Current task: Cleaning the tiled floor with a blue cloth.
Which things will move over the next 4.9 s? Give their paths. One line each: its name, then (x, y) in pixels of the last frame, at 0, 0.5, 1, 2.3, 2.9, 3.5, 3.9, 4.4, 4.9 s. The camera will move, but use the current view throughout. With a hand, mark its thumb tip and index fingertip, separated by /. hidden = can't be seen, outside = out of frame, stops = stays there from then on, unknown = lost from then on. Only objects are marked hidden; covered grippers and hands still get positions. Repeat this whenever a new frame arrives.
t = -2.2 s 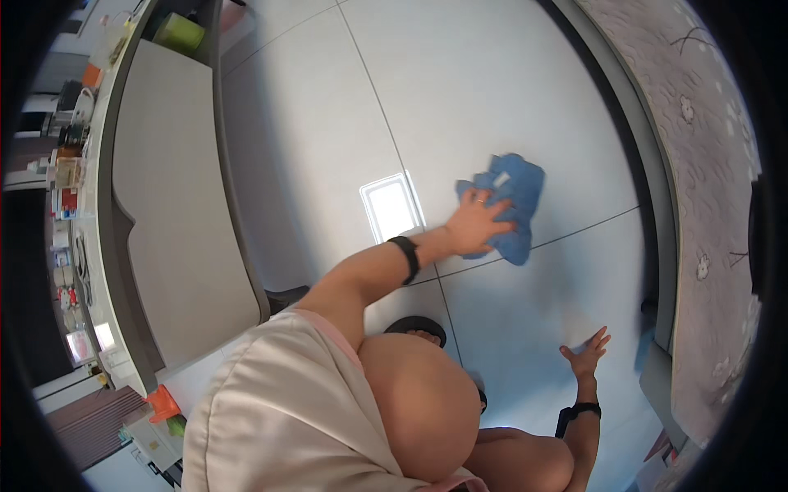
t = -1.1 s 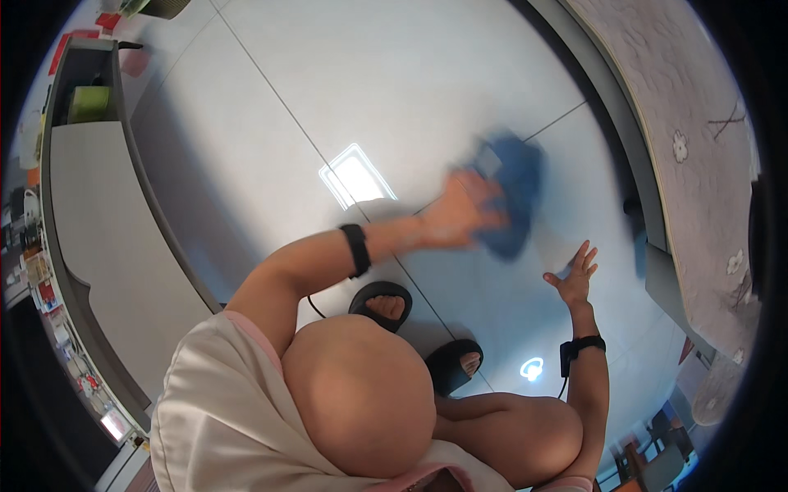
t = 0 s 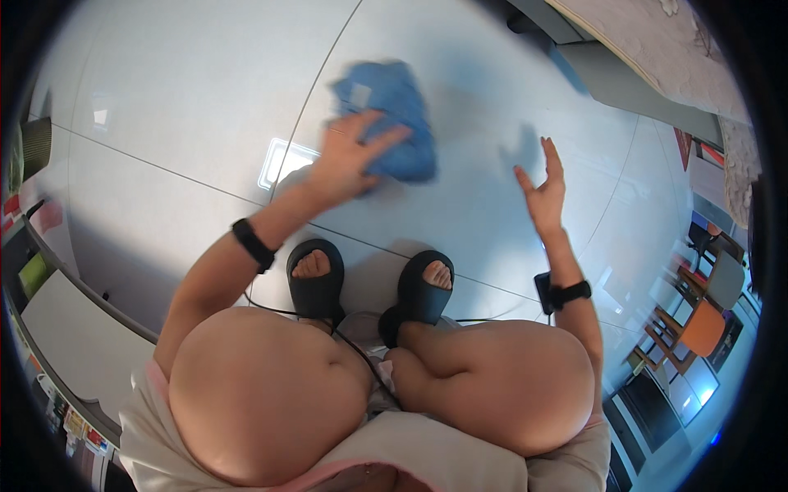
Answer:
blue cleaning cloth: (385, 121) (449, 140) (574, 192) (539, 274) (478, 350) (550, 274) (517, 342) (536, 324) (566, 152)
left hand: (378, 170)/(402, 125) (332, 162)/(317, 103) (306, 181)/(292, 103) (341, 48)/outside unknown
right hand: (522, 174)/(546, 145) (433, 184)/(437, 152) (552, 180)/(583, 180) (512, 271)/(535, 274) (449, 357)/(469, 353) (519, 277)/(544, 271) (496, 341)/(511, 344) (532, 315)/(539, 322) (543, 141)/(559, 136)

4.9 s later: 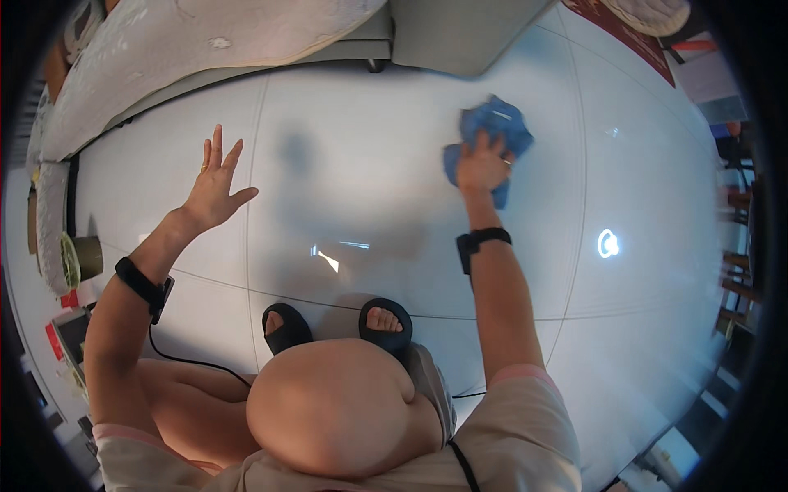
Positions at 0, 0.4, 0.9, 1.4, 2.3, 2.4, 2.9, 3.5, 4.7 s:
blue cleaning cloth: (490, 144) (335, 196) (546, 231) (374, 165) (365, 177) (365, 177) (365, 177) (406, 242) (474, 320)
left hand: (248, 193)/(239, 142) (242, 190)/(228, 144) (249, 141)/(243, 108) (260, 169)/(286, 129) (283, 174)/(316, 122) (281, 177)/(314, 125) (270, 166)/(301, 111) (236, 138)/(271, 88) (275, 177)/(306, 104)
right hand: (467, 148)/(481, 132) (338, 216)/(325, 201) (536, 233)/(557, 228) (367, 212)/(392, 177) (413, 382)/(409, 374) (399, 398)/(400, 390) (346, 253)/(383, 217) (383, 238)/(420, 221) (468, 316)/(504, 316)

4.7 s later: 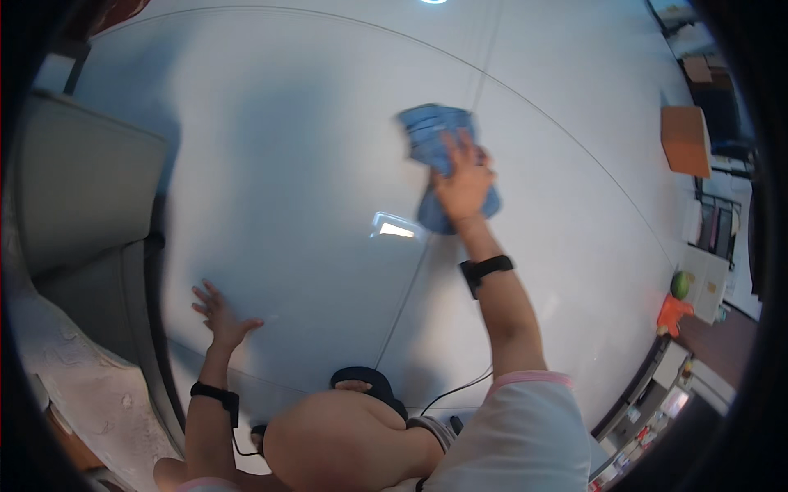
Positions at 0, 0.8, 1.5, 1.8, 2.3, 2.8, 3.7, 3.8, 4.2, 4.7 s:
blue cleaning cloth: (447, 164) (299, 242) (326, 264) (326, 264) (283, 266) (515, 320) (477, 338) (450, 342) (455, 405) (463, 405)
left hand: (261, 323)/(202, 282) (245, 319)/(209, 275) (279, 330)/(259, 288) (270, 343)/(242, 291) (242, 367)/(209, 317) (234, 363)/(205, 315) (229, 352)/(202, 308) stops
right hand: (437, 172)/(445, 135) (271, 291)/(253, 255) (368, 481)/(366, 462) (364, 431)/(373, 414) (268, 325)/(260, 304) (501, 345)/(520, 341) (462, 365)/(483, 360) (431, 378)/(449, 371) (442, 421)/(460, 417) (460, 414)/(476, 417)

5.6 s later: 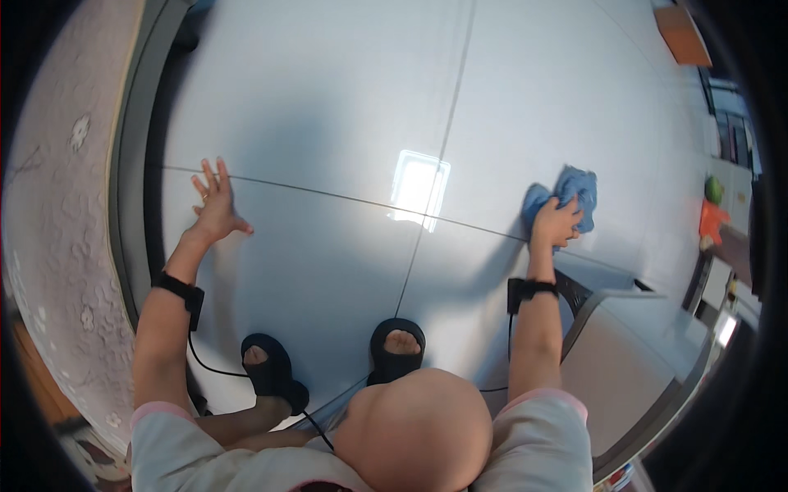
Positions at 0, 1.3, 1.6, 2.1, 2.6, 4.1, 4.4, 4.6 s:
blue cleaning cloth: (561, 204) (203, 178) (228, 284) (294, 87) (219, 271) (258, 420) (251, 382) (247, 326)
left hand: (248, 232)/(217, 158) (238, 308)/(208, 303) (223, 308)/(220, 311) (279, 303)/(229, 305) (252, 310)/(237, 298) (257, 410)/(246, 416) (253, 379)/(234, 379) (269, 348)/(245, 335)
right hand: (555, 199)/(574, 196) (196, 205)/(180, 193) (246, 294)/(226, 301) (288, 111)/(276, 81) (251, 289)/(218, 266) (386, 356)/(391, 329) (393, 379)/(396, 351) (398, 413)/(395, 389)

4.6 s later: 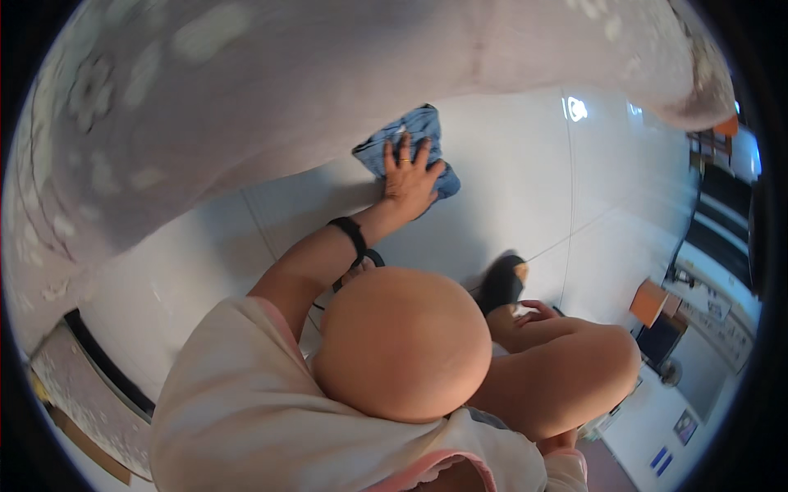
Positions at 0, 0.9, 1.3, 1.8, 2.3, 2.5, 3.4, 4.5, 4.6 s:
blue cleaning cloth: (408, 154) (529, 188) (538, 310) (561, 257) (558, 283) (522, 332) (515, 335) (501, 345) (501, 345)
left hand: (434, 194)/(441, 163) (369, 179)/(405, 135) (416, 173)/(453, 132) (415, 191)/(452, 131) (397, 177)/(444, 122) (397, 177)/(446, 125) (402, 179)/(449, 127) (557, 194)/(565, 156) (566, 196)/(571, 157)
right hand: (526, 323)/(509, 310) (477, 189)/(495, 171) (523, 303)/(535, 310) (531, 243)/(550, 244) (533, 278)/(546, 280) (524, 324)/(530, 335) (519, 330)/(524, 341) (486, 308)/(480, 306) (482, 304)/(476, 299)

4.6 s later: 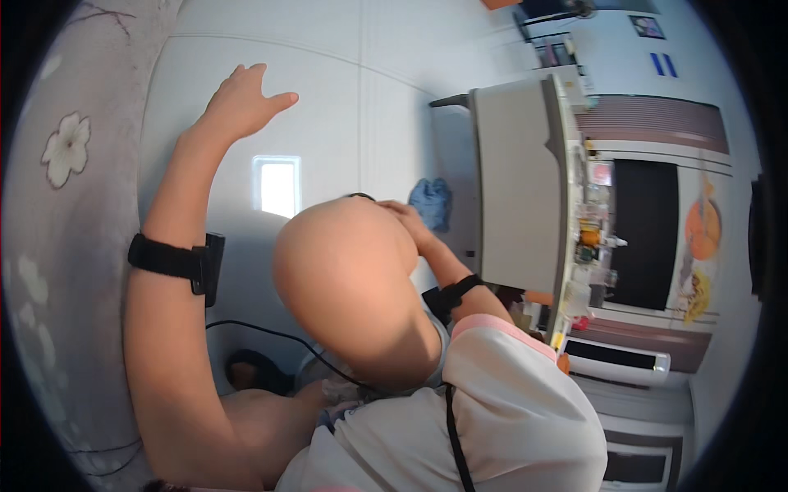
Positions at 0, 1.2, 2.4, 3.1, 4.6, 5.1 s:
blue cleaning cloth: (430, 204) (426, 204) (344, 233) (380, 203) (443, 273) (426, 302)
left hand: (289, 99)/(254, 67) (281, 253)/(259, 191) (272, 250)/(253, 190) (264, 253)/(222, 205) (249, 255)/(216, 206) (263, 252)/(223, 204)
right hand: (379, 209)/(374, 207) (407, 202)/(428, 195) (338, 277)/(336, 262) (347, 236)/(357, 214) (436, 270)/(451, 270) (414, 298)/(431, 296)

